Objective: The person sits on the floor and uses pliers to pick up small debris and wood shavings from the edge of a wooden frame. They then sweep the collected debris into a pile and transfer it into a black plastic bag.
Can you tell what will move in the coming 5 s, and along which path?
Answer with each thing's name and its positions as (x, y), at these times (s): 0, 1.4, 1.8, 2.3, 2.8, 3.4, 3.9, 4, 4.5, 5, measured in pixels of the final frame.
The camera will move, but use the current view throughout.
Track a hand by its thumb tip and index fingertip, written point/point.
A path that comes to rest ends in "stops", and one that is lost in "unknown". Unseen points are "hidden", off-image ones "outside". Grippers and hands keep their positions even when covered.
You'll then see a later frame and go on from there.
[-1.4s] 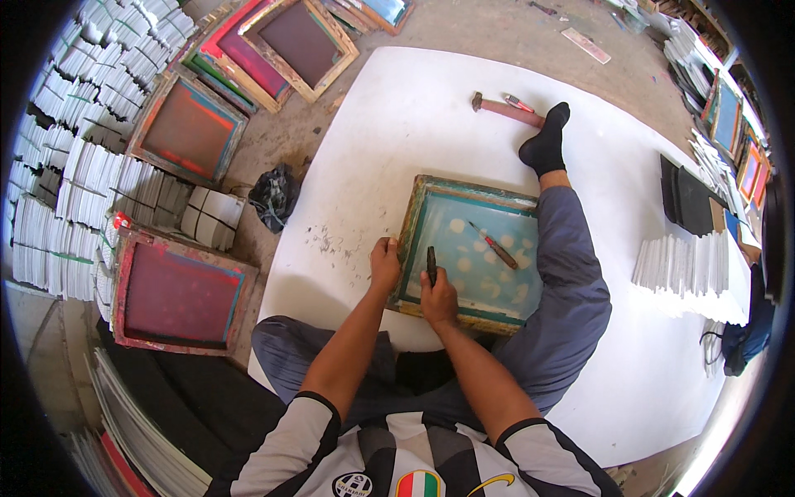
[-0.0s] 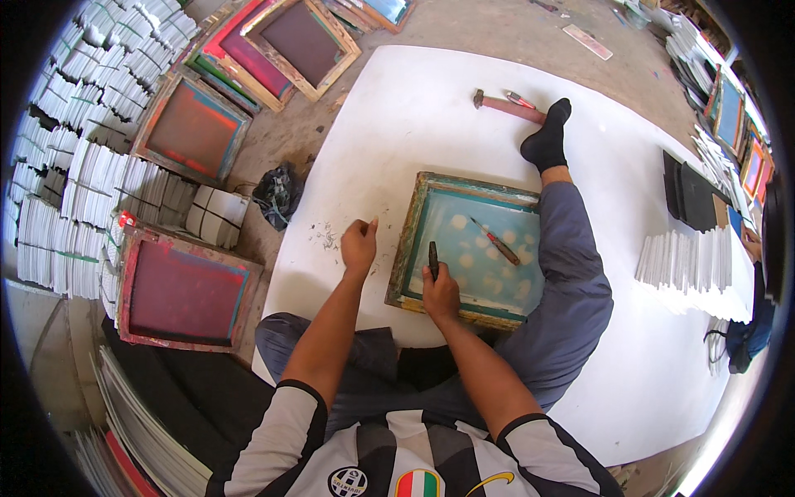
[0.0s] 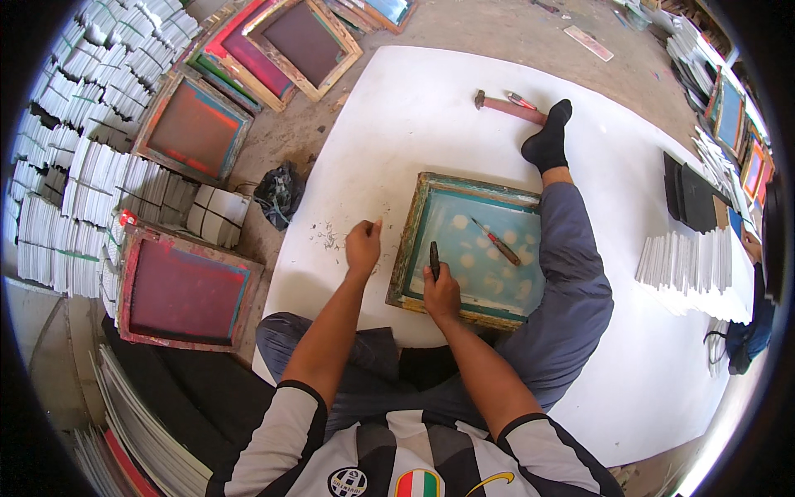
thin pale wood strip: hidden hidden hidden hidden hidden (393, 248) (377, 258) (375, 258) (363, 270) (356, 256)
left hand: (381, 221)/(375, 226) (414, 228)/(406, 229) (409, 225)/(402, 227) (409, 223)/(401, 225) (377, 220)/(369, 235) (406, 242)/(401, 242) (388, 246)/(389, 250) (379, 246)/(384, 250) (376, 266)/(368, 264) (397, 278)/(392, 276)

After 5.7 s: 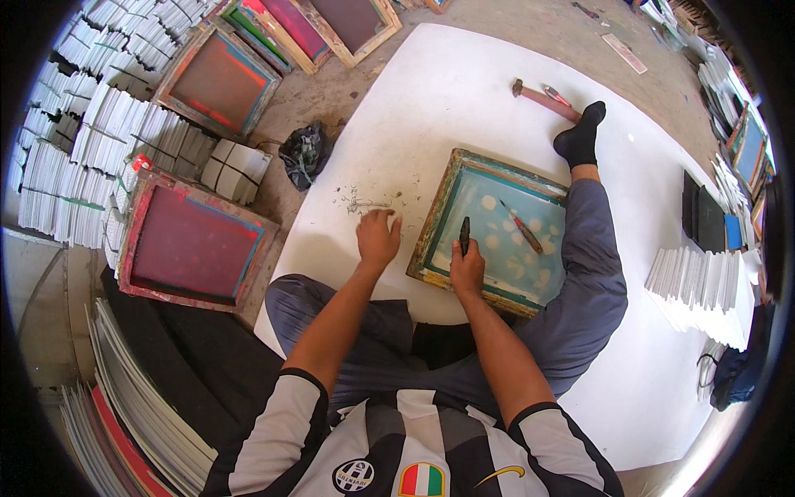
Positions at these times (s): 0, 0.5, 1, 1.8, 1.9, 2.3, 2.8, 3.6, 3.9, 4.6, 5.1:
black-handled pliers: (465, 234) (465, 234) (467, 234) (439, 240) (439, 240) (447, 234) (450, 237) (435, 231) (445, 230) (453, 227) (417, 237)
left hand: (400, 219)/(390, 212) (421, 238)/(410, 243) (405, 227)/(394, 213) (428, 256)/(423, 241) (429, 259)/(423, 243) (426, 249)/(424, 239) (426, 248)/(425, 239) (430, 260)/(424, 241) (428, 250)/(425, 240) (427, 248)/(426, 239) (430, 261)/(423, 245)
right hand: (455, 241)/(461, 246) (456, 241)/(462, 247) (458, 241)/(460, 245) (444, 228)/(435, 240) (445, 227)/(434, 239) (437, 237)/(440, 242) (445, 246)/(451, 243) (437, 223)/(433, 236) (449, 221)/(440, 232) (448, 242)/(453, 239) (415, 233)/(419, 247)

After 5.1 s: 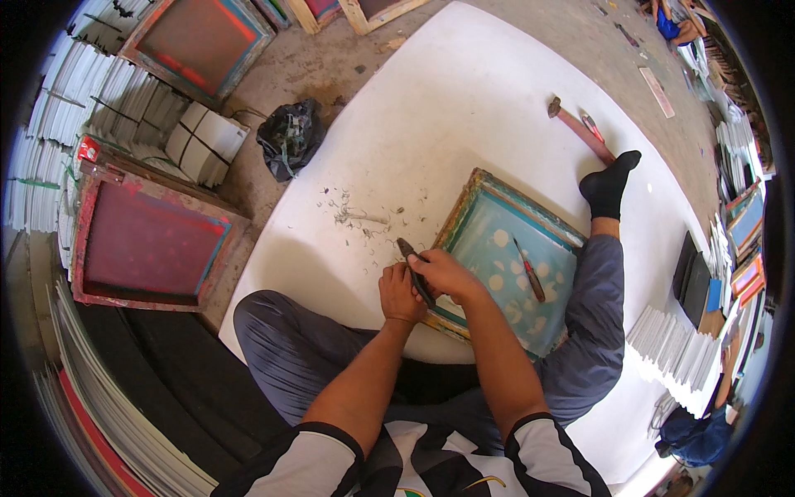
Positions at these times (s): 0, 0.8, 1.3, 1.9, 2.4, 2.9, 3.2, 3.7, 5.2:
black-handled pliers: (414, 262) (444, 259) (451, 246) (440, 248) (446, 250) (454, 241) (423, 250) (447, 248) (423, 248)
right hand: (412, 258)/(413, 272) (444, 249)/(437, 254) (449, 266)/(459, 259) (447, 242)/(434, 253) (452, 239)/(438, 250) (453, 259)/(459, 256) (418, 259)/(423, 269) (454, 235)/(439, 244) (417, 258)/(421, 263)

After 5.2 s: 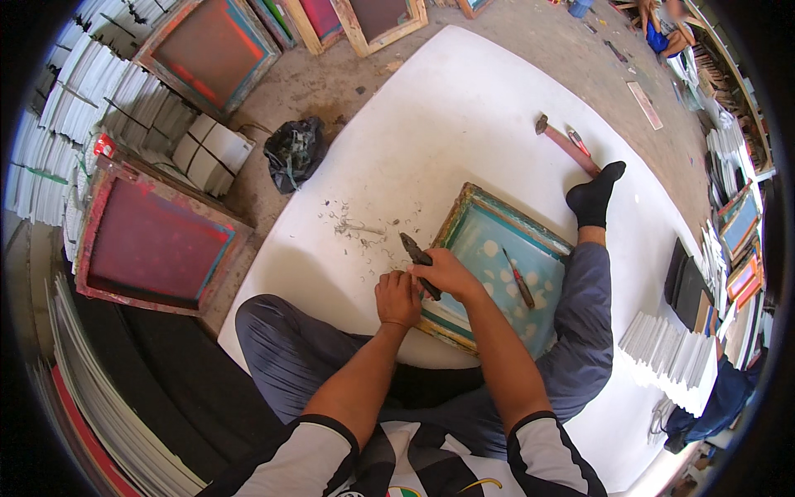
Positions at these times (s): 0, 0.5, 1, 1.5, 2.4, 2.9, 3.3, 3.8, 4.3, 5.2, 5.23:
black-handled pliers: (419, 257) (435, 253) (451, 253) (454, 243) (448, 247) (455, 244) (452, 238) (410, 253) (451, 245) (459, 233) (455, 234)
right hand: (413, 267)/(417, 272) (443, 242)/(425, 252) (452, 239)/(440, 249) (452, 259)/(457, 258) (453, 234)/(438, 244) (445, 259)/(449, 258) (452, 257)/(456, 255) (405, 251)/(411, 266) (454, 232)/(439, 244) (459, 251)/(463, 247) (455, 253)/(459, 250)

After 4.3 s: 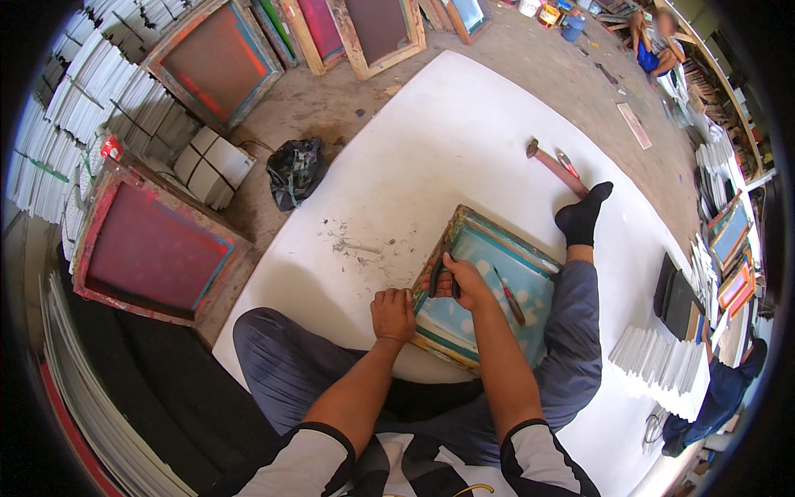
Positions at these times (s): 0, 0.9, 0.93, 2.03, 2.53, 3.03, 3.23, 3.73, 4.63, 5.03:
black-handled pliers: (442, 265) (450, 253) (446, 255) (447, 259) (447, 249) (401, 273) (426, 260) (451, 251) (456, 241) (467, 222)
right hand: (445, 252)/(431, 264) (450, 270)/(454, 267) (446, 272)/(451, 270) (445, 247)/(439, 259) (446, 267)/(452, 263) (398, 270)/(400, 284) (426, 251)/(418, 266) (456, 238)/(443, 254) (460, 258)/(463, 252) (460, 234)/(463, 235)

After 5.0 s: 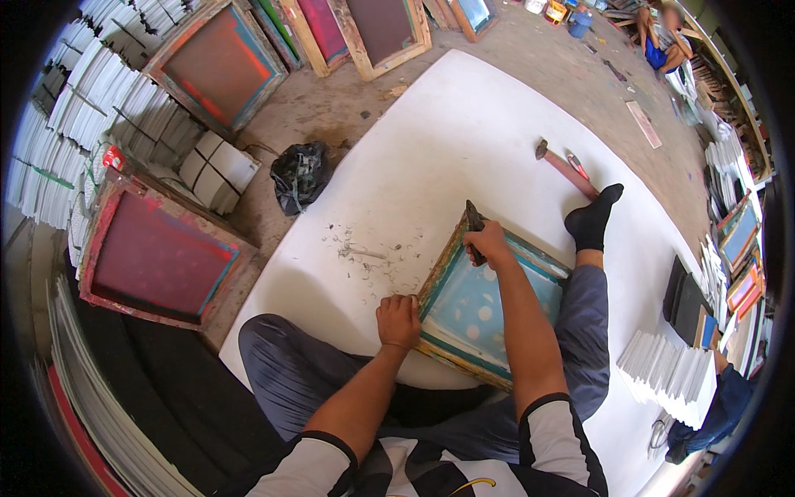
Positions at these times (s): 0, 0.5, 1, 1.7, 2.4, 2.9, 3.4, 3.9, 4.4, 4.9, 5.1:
black-handled pliers: (475, 225) (456, 232) (458, 252) (465, 249) (467, 237) (405, 273) (447, 236) (459, 239) (468, 235) (469, 235) (464, 230)
right hand: (467, 238)/(470, 238) (447, 238)/(452, 244) (460, 241)/(452, 258) (464, 235)/(458, 250) (467, 255)/(473, 249) (400, 274)/(413, 287) (454, 223)/(442, 237) (449, 235)/(451, 239) (456, 245)/(461, 247) (464, 250)/(468, 251) (470, 247)/(473, 242)

